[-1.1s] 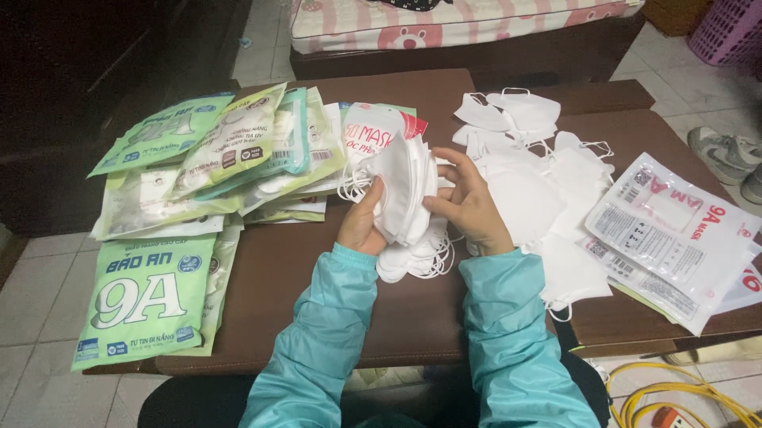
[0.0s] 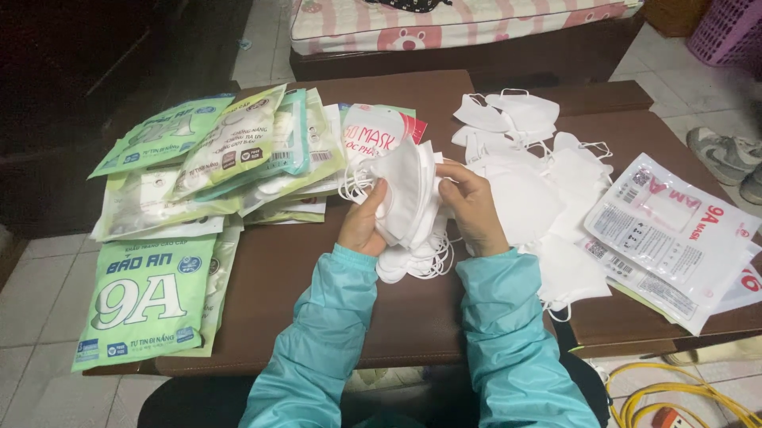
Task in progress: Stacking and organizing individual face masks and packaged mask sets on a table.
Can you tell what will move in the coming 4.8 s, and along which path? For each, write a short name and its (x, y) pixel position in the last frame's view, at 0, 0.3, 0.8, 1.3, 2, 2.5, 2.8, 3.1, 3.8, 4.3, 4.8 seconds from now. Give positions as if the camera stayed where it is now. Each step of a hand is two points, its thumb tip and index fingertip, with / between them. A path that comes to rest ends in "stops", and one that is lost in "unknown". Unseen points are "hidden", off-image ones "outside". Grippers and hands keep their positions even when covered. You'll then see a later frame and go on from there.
stack of white folded masks: (407, 190) (407, 191) (408, 193) (408, 194) (410, 196) (409, 196) (409, 197) (412, 197) (402, 174) (372, 174) (377, 176)
stack of white masks with ear loops: (416, 253) (416, 253) (416, 253) (416, 253) (416, 253) (416, 253) (416, 253) (416, 253) (416, 253) (405, 225) (492, 162)
left hand: (387, 176)/(395, 173) (388, 178)/(396, 173) (390, 176)/(398, 169) (390, 176)/(399, 171) (392, 178)/(402, 173) (393, 176)/(403, 172) (391, 178)/(401, 174) (393, 176)/(398, 171) (384, 187)/(376, 165) (354, 185)/(360, 162) (359, 186)/(361, 162)
right hand: (439, 178)/(429, 167) (439, 181)/(448, 143) (432, 184)/(434, 164) (437, 177)/(433, 168) (437, 182)/(439, 161) (430, 183)/(431, 161) (434, 184)/(432, 159) (450, 174)/(440, 146) (450, 164)/(459, 148) (403, 229)/(428, 173) (501, 163)/(560, 133)

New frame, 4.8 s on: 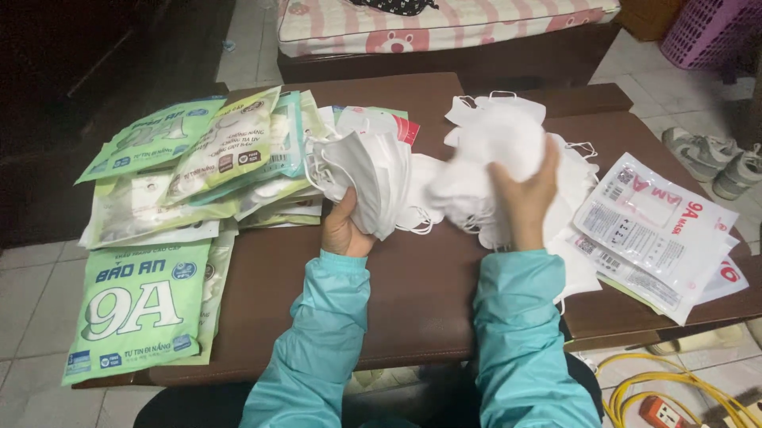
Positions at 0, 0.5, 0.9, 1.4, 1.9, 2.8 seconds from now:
stack of white folded masks: (370, 178) (380, 182) (387, 184) (389, 187) (365, 221) (535, 212)
stack of white masks with ear loops: (491, 164) (502, 187) stops
white and red 9A mask bag: (655, 222) (655, 222) (663, 222) (640, 206) (432, 235) (388, 234)
left hand: (353, 189)/(354, 164) (364, 190)/(361, 164) (379, 190)/(374, 163) (376, 195)/(370, 166) (356, 232)/(341, 205) (434, 259)/(425, 233)
right hand: (493, 164)/(549, 134) (485, 162)/(505, 145) (582, 222)/(595, 190) (644, 211)/(645, 207) (391, 305)/(400, 237) (514, 230)/(531, 201)

